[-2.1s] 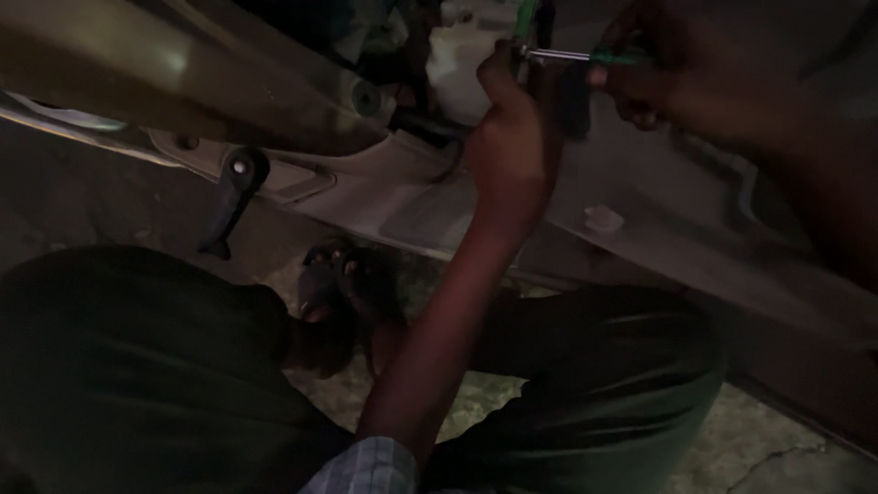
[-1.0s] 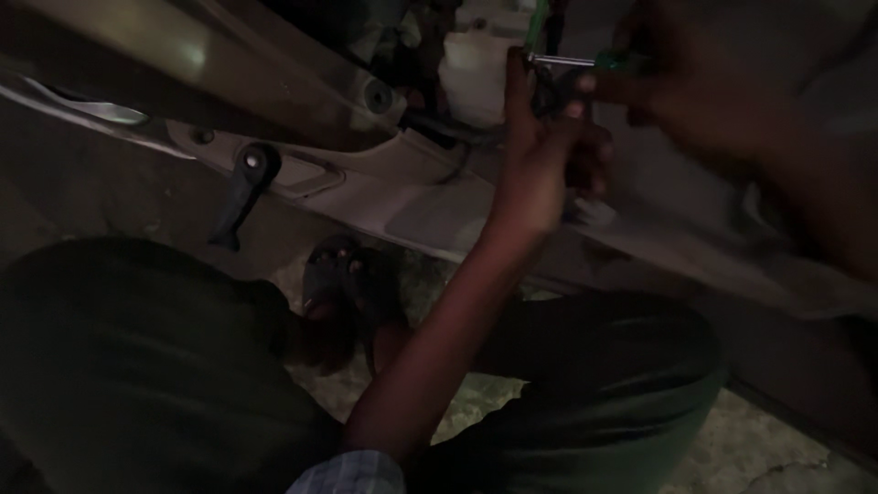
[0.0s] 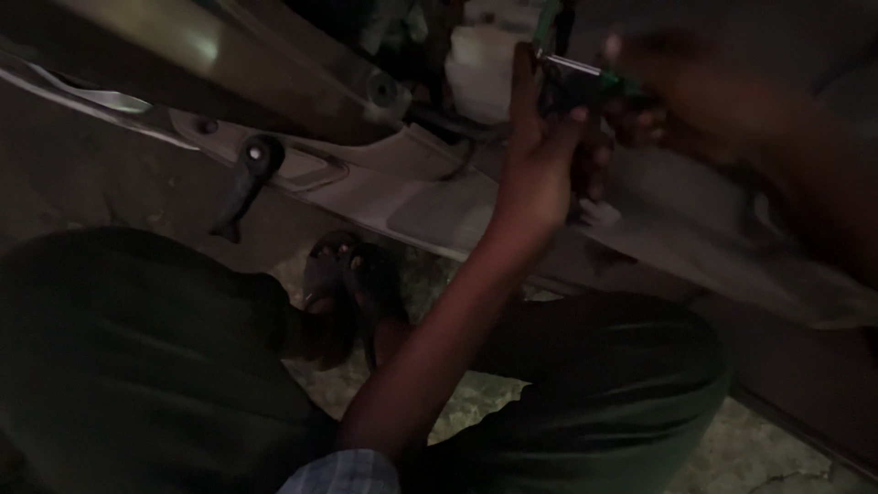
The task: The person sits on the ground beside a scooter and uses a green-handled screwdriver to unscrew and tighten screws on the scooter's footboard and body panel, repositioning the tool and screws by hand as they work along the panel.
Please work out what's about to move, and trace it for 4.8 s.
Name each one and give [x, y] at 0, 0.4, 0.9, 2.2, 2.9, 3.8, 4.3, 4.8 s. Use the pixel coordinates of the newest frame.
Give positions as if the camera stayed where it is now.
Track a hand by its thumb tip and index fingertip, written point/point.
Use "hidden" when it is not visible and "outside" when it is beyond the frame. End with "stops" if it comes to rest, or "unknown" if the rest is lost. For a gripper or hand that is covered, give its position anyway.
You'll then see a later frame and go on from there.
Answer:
green-handled screwdriver: [602, 74] [610, 61] [599, 70] [587, 88] [612, 83] [621, 71] [610, 72] [601, 73]
left hand: [579, 109]/[521, 42] [578, 109]/[521, 46] [555, 116]/[516, 48] [559, 143]/[531, 89] [591, 91]/[606, 86] [599, 116]/[598, 123] [610, 148]/[578, 151] [623, 157]/[603, 120]
right hand: [610, 82]/[609, 79] [596, 82]/[607, 64] [596, 88]/[598, 68] [593, 81]/[610, 110] [634, 59]/[662, 97] [665, 39]/[638, 113] [646, 45]/[658, 117] [642, 52]/[658, 123]

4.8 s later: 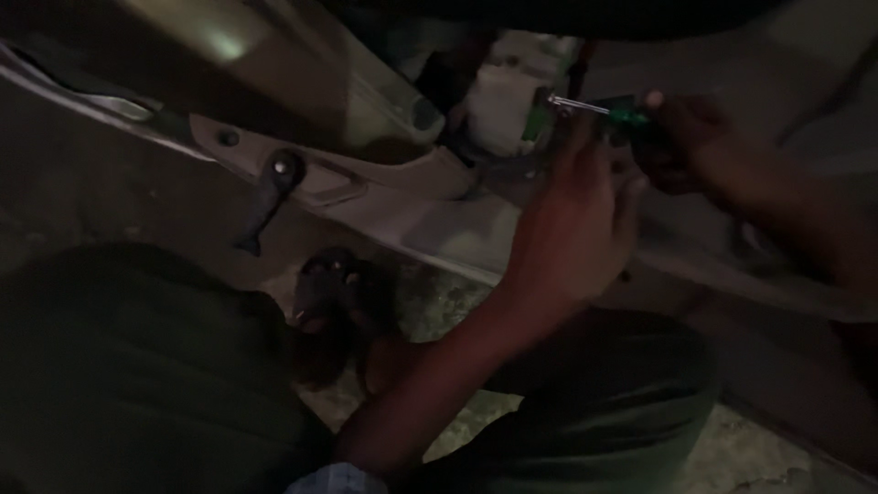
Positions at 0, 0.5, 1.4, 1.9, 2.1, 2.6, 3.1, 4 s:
green-handled screwdriver: [612, 113] [607, 115] [604, 113] [628, 105] [690, 71] [716, 392] [520, 202] [561, 165]
left hand: [639, 188]/[619, 155] [546, 86]/[553, 62] [461, 187]/[468, 173] [480, 173]/[462, 160] [467, 148]/[473, 131] [502, 319]/[559, 251] [511, 336]/[542, 308] [513, 327]/[567, 302]
right hand: [651, 98]/[660, 159] [643, 94]/[664, 167] [636, 101]/[648, 159] [662, 85]/[674, 144] [765, 63]/[721, 95] [664, 365]/[629, 331] [510, 201]/[506, 193] [558, 184]/[556, 156]

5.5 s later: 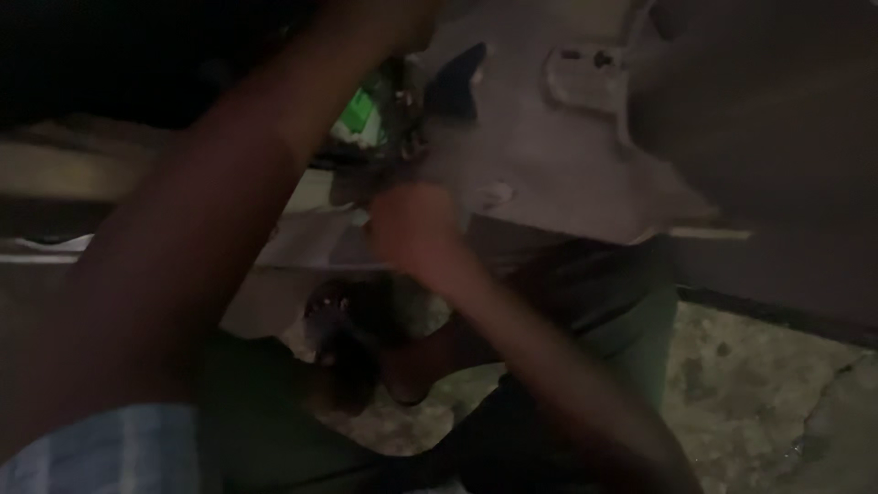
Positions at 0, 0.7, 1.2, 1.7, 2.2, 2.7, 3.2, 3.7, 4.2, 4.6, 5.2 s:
green-handled screwdriver: hidden hidden hidden hidden hidden hidden hidden [428, 220] [422, 225] [446, 233] [481, 230]
grey plastic scooter cover panel: [519, 103] [506, 109] [480, 93] [480, 87] [477, 87] [493, 89] [510, 100] stops
left hand: [413, 3]/outside [443, 24]/[422, 9] [433, 33]/[414, 9] [448, 32]/[423, 4] [448, 22]/[426, 3] [464, 4]/outside [427, 77]/[429, 74] [375, 233]/[381, 219] [394, 239]/[390, 214] [380, 226]/[383, 199] [342, 189]/[342, 173]
right hand: [372, 230]/[398, 231] [356, 254]/[361, 227] [403, 263]/[422, 268] [410, 258]/[421, 264] [402, 268]/[414, 265] [416, 270]/[431, 275] [428, 279]/[451, 282] [411, 230]/[418, 228] [405, 238]/[402, 227] [434, 244]/[443, 228] [469, 240]/[478, 227]

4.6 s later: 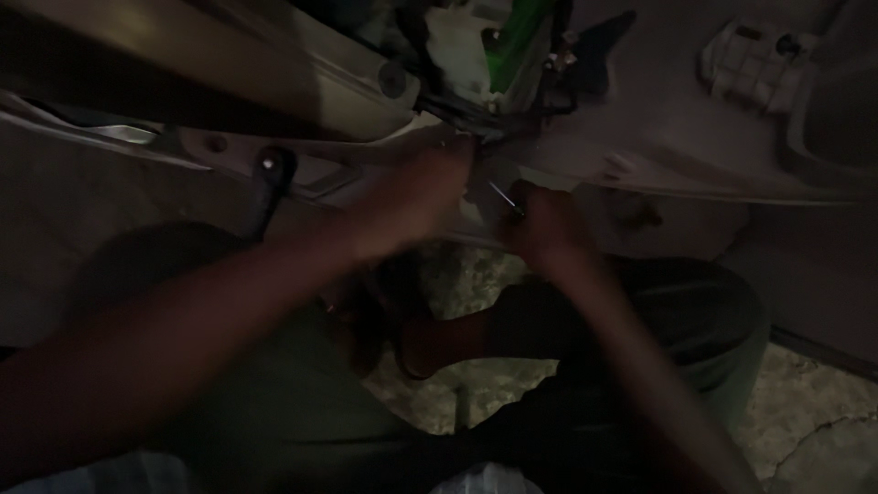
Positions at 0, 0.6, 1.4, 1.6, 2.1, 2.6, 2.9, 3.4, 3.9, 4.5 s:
green-handled screwdriver: [520, 211] [559, 216] [498, 145] [496, 146] [502, 138] [509, 130] [512, 126] [553, 104] [555, 90] [559, 93]
left hand: [456, 187]/[466, 158] [449, 134]/[450, 115] [500, 46]/[491, 49] [503, 52]/[494, 43] [509, 62]/[495, 51] [500, 56]/[487, 46] [493, 55]/[486, 34] [500, 63]/[491, 11] [499, 62]/[487, 18] [500, 62]/[482, 26]
right hand: [504, 220]/[516, 206] [545, 225]/[554, 213] [487, 141]/[485, 161] [483, 138]/[480, 157] [467, 125]/[453, 146] [489, 121]/[460, 134] [513, 126]/[487, 138] [525, 92]/[545, 68] [511, 82]/[561, 53] [525, 85]/[545, 65]

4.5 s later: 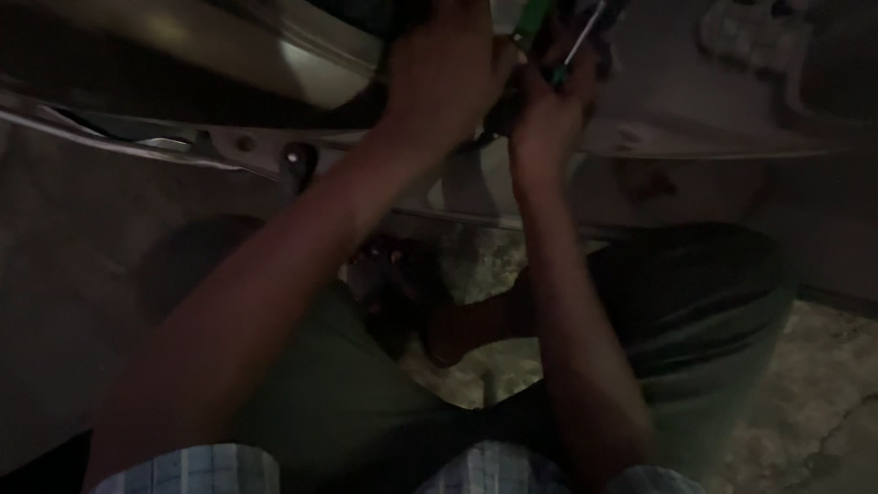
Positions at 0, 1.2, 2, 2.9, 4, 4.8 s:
green-handled screwdriver: [565, 66] [568, 66] [565, 67] [555, 68] [557, 72] [616, 85]
left hand: [506, 41]/[486, 8] [500, 75]/[520, 26] [504, 85]/[521, 30] [520, 50]/[524, 31] [525, 77]/[510, 17] [532, 51]/[529, 11]
right hand: [531, 61]/[549, 40] [536, 51]/[561, 15] [534, 47]/[569, 6] [529, 55]/[556, 13] [521, 73]/[542, 26] [574, 79]/[594, 90]

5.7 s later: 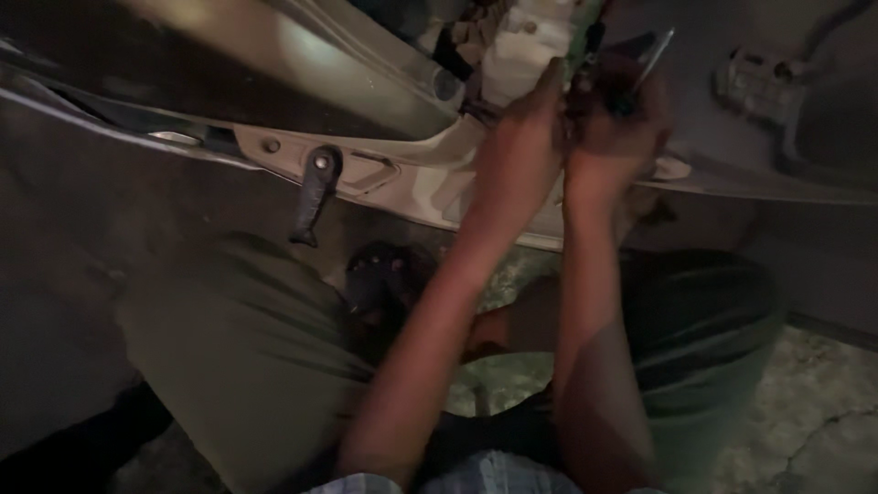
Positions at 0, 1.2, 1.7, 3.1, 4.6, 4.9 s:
green-handled screwdriver: [632, 93] [596, 96] [617, 94] hidden [627, 126] [631, 126]
left hand: [554, 118]/[554, 53] [559, 75]/[540, 56] [562, 76]/[531, 53] [584, 84]/[572, 69] [580, 77]/[560, 50] [578, 74]/[559, 50]
right hand: [612, 79]/[600, 70] [569, 79]/[575, 93] [601, 91]/[644, 70] [580, 216]/[589, 196] [617, 60]/[607, 51] [619, 61]/[611, 50]

